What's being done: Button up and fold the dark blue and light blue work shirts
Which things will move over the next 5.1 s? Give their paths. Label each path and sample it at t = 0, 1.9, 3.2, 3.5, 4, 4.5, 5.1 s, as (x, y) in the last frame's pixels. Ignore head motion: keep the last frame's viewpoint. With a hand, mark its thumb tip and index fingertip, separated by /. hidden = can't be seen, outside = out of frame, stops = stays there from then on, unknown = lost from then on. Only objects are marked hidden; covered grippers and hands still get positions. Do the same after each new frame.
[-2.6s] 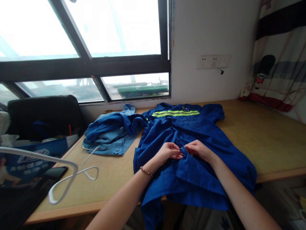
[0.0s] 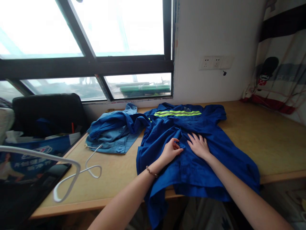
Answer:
dark blue work shirt: (190, 147) (199, 150) (190, 139) stops
left hand: (184, 149)/(181, 143) (200, 199)/(197, 165) (187, 180)/(187, 175) (191, 172)/(188, 169) (189, 157)/(183, 157) (188, 152)/(183, 153) (189, 154)/(185, 153)
right hand: (189, 141)/(188, 134) (209, 166)/(208, 165) (203, 141)/(201, 146) (198, 146)/(194, 151) (193, 149)/(191, 157) (193, 151)/(189, 157) (189, 154)/(189, 158)

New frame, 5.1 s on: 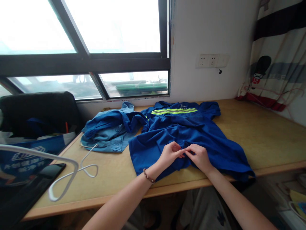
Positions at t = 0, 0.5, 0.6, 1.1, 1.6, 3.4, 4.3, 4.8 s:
dark blue work shirt: (185, 135) (185, 136) (185, 136) (185, 136) (185, 136) (192, 158) (195, 150) (188, 143)
left hand: (185, 150)/(181, 150) (183, 147)/(178, 149) (182, 147)/(177, 147) (181, 149)/(179, 145) (183, 151)/(184, 148) (150, 217)/(158, 193) (176, 129)/(171, 124) (175, 129)/(170, 124)
right hand: (185, 151)/(185, 154) (183, 152)/(184, 153) (182, 151)/(183, 150) (183, 148)/(184, 150) (185, 146)/(188, 153) (264, 169)/(256, 161) (194, 113)/(195, 113) (188, 101)/(189, 101)

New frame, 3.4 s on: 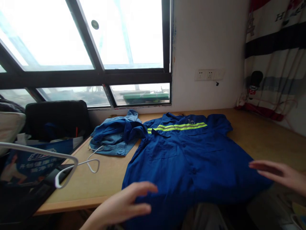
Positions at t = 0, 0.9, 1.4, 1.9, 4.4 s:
dark blue work shirt: (187, 160) (193, 156) (186, 149) (189, 146) (189, 155)
left hand: (149, 208)/(156, 191) (176, 136)/(171, 131) (175, 135)/(170, 131) (176, 135)/(171, 130) (155, 132)/(150, 130)
right hand: (257, 174)/(250, 168) (193, 121)/(195, 121) (188, 109)/(189, 110) (187, 100)/(187, 102) (193, 131)/(197, 134)

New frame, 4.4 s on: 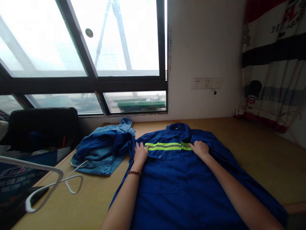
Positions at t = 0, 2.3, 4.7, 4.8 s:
left hand: (147, 146)/(142, 142) (160, 143)/(162, 143) (148, 147)/(150, 144) (148, 147)/(150, 144)
right hand: (189, 145)/(194, 149) (185, 152)/(187, 146) unknown

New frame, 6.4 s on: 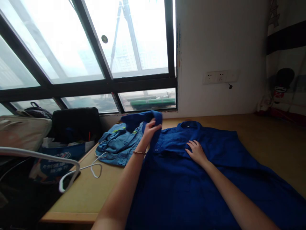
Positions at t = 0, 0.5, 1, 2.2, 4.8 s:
left hand: (166, 131)/(166, 132) (167, 140)/(166, 134) (157, 130)/(156, 129) (147, 160)/(157, 153) (132, 191)/(145, 184)

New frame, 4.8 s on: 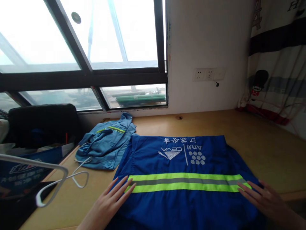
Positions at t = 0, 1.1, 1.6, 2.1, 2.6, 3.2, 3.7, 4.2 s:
dark blue work shirt: (183, 176) (183, 165) (182, 167) (180, 162) (181, 163) stops
left hand: (121, 198)/(134, 189) (125, 182)/(141, 175) (149, 213)/(162, 205) (158, 168)/(155, 170) (157, 167)/(156, 169) (179, 176)/(180, 157) (152, 178)/(154, 162) (139, 178)/(140, 162)
right hand: (253, 194)/(238, 191) (232, 161)/(224, 163) (229, 208)/(216, 202) (215, 176)/(221, 179) (230, 182)/(235, 183) (194, 186)/(188, 165) (227, 180)/(223, 164) unknown

